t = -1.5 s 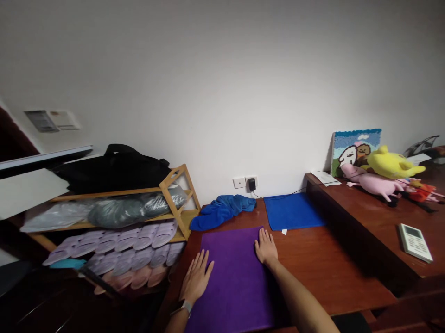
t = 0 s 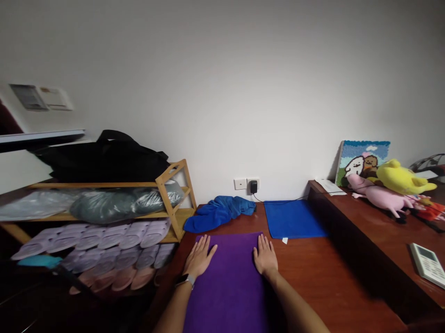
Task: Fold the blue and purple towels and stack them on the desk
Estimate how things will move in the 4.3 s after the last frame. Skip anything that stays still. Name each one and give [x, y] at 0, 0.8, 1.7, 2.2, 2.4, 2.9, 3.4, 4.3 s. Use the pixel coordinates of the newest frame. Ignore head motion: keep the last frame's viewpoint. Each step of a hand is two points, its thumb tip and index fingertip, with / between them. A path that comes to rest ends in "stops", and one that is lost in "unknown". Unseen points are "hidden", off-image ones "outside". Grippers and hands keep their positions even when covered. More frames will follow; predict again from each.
left hand: [215, 246]/[208, 236] [251, 253]/[252, 244] [213, 265]/[205, 252] unknown
right hand: [255, 247]/[260, 236] [256, 248]/[259, 236] [255, 248]/[259, 236] [257, 261]/[260, 248] [257, 261]/[261, 247] stops

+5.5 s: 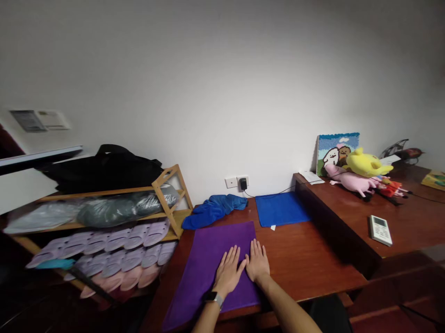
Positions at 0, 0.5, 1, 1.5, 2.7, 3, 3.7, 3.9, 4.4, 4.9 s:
left hand: [244, 262]/[240, 248] [209, 276]/[200, 261] unknown
right hand: [248, 255]/[252, 243] [247, 255]/[252, 242] [248, 267]/[252, 253] [248, 267]/[252, 252] [248, 277]/[253, 260] [248, 281]/[254, 264] [248, 281]/[254, 264] [248, 282]/[254, 264] [265, 251]/[264, 243] [276, 233]/[277, 225]

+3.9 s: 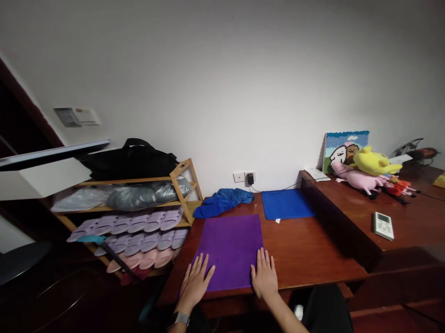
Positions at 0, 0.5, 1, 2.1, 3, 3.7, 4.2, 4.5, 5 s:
purple towel: [230, 249] [230, 249] [230, 249] [230, 249] [222, 249] [258, 279] [288, 185] [298, 208] [297, 232]
folded blue towel: [286, 203] [286, 203] [286, 202] [296, 241] [335, 248] stops
left hand: [213, 268]/[206, 254] [213, 269]/[207, 255] [212, 270]/[207, 256] [205, 274]/[200, 260] [176, 287]/[180, 286] [208, 232]/[208, 230] [257, 173]/[256, 174] [271, 225]/[273, 227] [271, 259]/[275, 260]
right hand: [253, 264]/[258, 250] [269, 239]/[268, 232] [280, 224]/[281, 217] [285, 276]/[287, 260] [257, 269]/[253, 270] [316, 217]/[310, 215] [328, 164]/[324, 165] [342, 220]/[334, 218] [340, 261]/[335, 259]

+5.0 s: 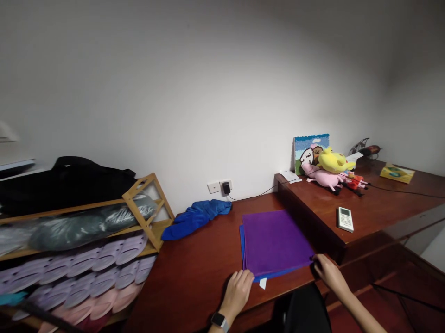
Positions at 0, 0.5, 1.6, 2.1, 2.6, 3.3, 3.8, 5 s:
purple towel: [275, 240] [275, 230] [277, 247] hidden hidden [265, 214] stops
folded blue towel: [243, 246] [243, 246] [243, 254] hidden hidden [245, 218] stops
long royal blue towel: [184, 224] [184, 224] [184, 224] [184, 224] [184, 224] [184, 224] hidden [229, 308]
left hand: [250, 277]/[254, 277] [250, 255]/[256, 250] [194, 267]/[196, 261] [185, 269]/[186, 261] [185, 271]/[186, 262] [183, 274]/[186, 263] [182, 276]/[185, 264] [242, 283]/[252, 280]
right hand: [316, 262]/[312, 261] [317, 238]/[315, 235] [263, 257]/[268, 244] unknown

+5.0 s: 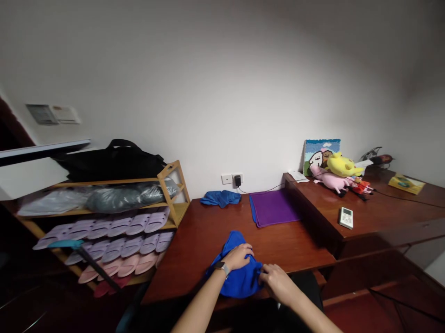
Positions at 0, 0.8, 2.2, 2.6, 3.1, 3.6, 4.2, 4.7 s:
long royal blue towel: [237, 272] [226, 266] [251, 279] [233, 237] [240, 250] [239, 258] stops
left hand: [247, 258]/[256, 257] [150, 224]/[155, 219] [148, 256]/[151, 252] [148, 213]/[160, 205] [158, 288]/[174, 279] [161, 300]/[169, 299] [186, 256]/[186, 246] [193, 244]/[191, 235]
right hand: [265, 280]/[261, 286] [292, 261]/[287, 255] unknown

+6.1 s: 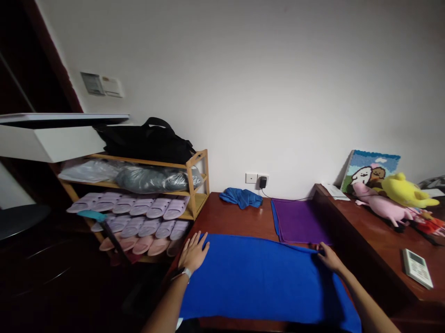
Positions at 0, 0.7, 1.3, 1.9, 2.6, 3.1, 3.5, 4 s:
right hand: [316, 252]/[317, 251] [318, 255]/[317, 253] [319, 247]/[317, 244] [311, 252]/[310, 245] [240, 248]/[242, 234] [271, 251]/[274, 239] [312, 254]/[314, 245] [291, 244]/[294, 236]

